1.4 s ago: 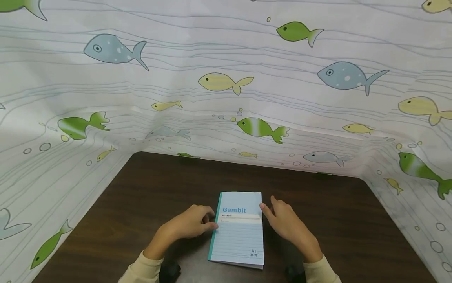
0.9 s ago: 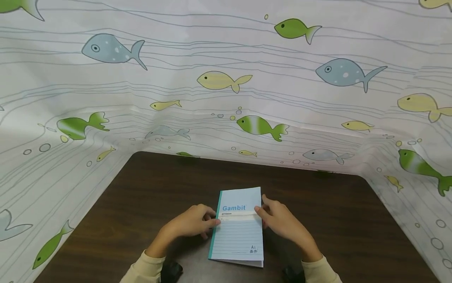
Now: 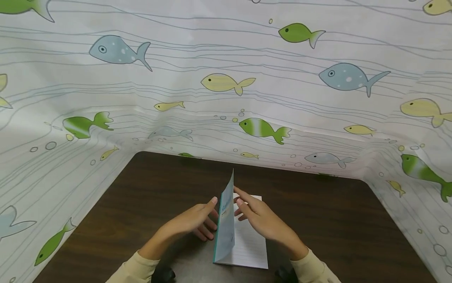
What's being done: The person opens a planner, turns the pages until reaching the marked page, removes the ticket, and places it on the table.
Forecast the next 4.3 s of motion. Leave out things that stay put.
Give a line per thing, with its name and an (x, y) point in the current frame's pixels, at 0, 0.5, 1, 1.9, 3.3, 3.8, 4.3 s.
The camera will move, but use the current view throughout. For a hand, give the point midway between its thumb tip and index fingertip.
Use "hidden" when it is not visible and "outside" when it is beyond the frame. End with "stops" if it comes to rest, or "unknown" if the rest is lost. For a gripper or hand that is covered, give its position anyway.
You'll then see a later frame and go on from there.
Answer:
light blue Gambit notebook: (236, 228) (226, 225) (220, 226) (219, 228) (216, 231) stops
left hand: (214, 211) (201, 205) (181, 215) (166, 240) (162, 239) stops
right hand: (231, 195) (207, 216) (239, 208) (248, 209) (253, 207) (254, 199) (254, 197)

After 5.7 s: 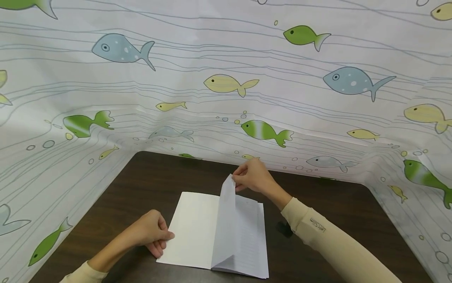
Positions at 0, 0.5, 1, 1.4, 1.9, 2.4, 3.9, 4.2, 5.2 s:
left hand: (164, 242) (164, 242) (166, 236) (165, 228) (165, 242) (162, 244) (157, 250) stops
right hand: (229, 180) (209, 179) (191, 187) (183, 192) (181, 197) (186, 203) (205, 194) (217, 192) (243, 198)

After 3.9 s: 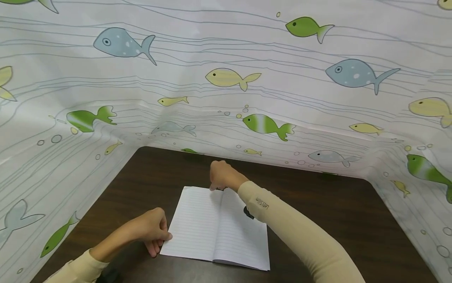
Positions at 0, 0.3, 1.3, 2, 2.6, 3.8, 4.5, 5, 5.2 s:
right hand: (207, 189) (219, 187) (244, 193) (248, 199) (252, 195) (255, 192) (238, 185) (226, 186) (224, 185)

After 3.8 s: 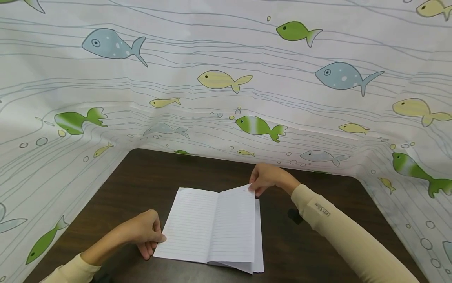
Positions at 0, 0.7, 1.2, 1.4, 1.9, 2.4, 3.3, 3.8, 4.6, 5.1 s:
right hand: (248, 192) (231, 185) (220, 186) (217, 186) (212, 187) (203, 188) (188, 191) (183, 194) (176, 194) (173, 196)

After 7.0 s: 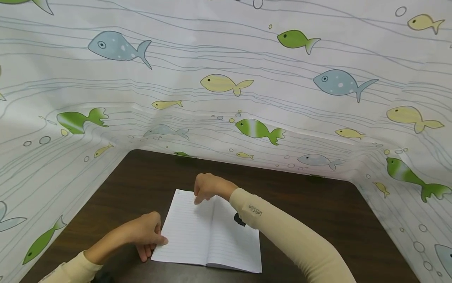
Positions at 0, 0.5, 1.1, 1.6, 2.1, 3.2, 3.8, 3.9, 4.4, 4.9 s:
right hand: (191, 203) (206, 196) (221, 192) (233, 193) (242, 198) (241, 205) (241, 205) (241, 205) (241, 205) (247, 204)

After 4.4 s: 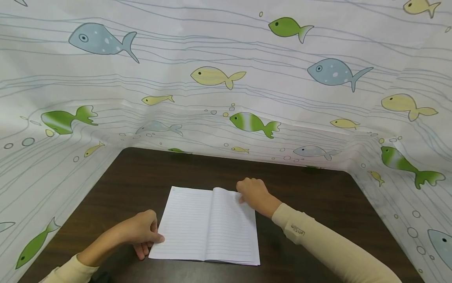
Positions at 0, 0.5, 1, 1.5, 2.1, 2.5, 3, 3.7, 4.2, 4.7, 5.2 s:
right hand: (237, 200) (243, 199) (247, 193) (243, 188) (233, 185) (224, 184) (212, 180) (199, 182) (189, 186) (181, 190) (175, 189)

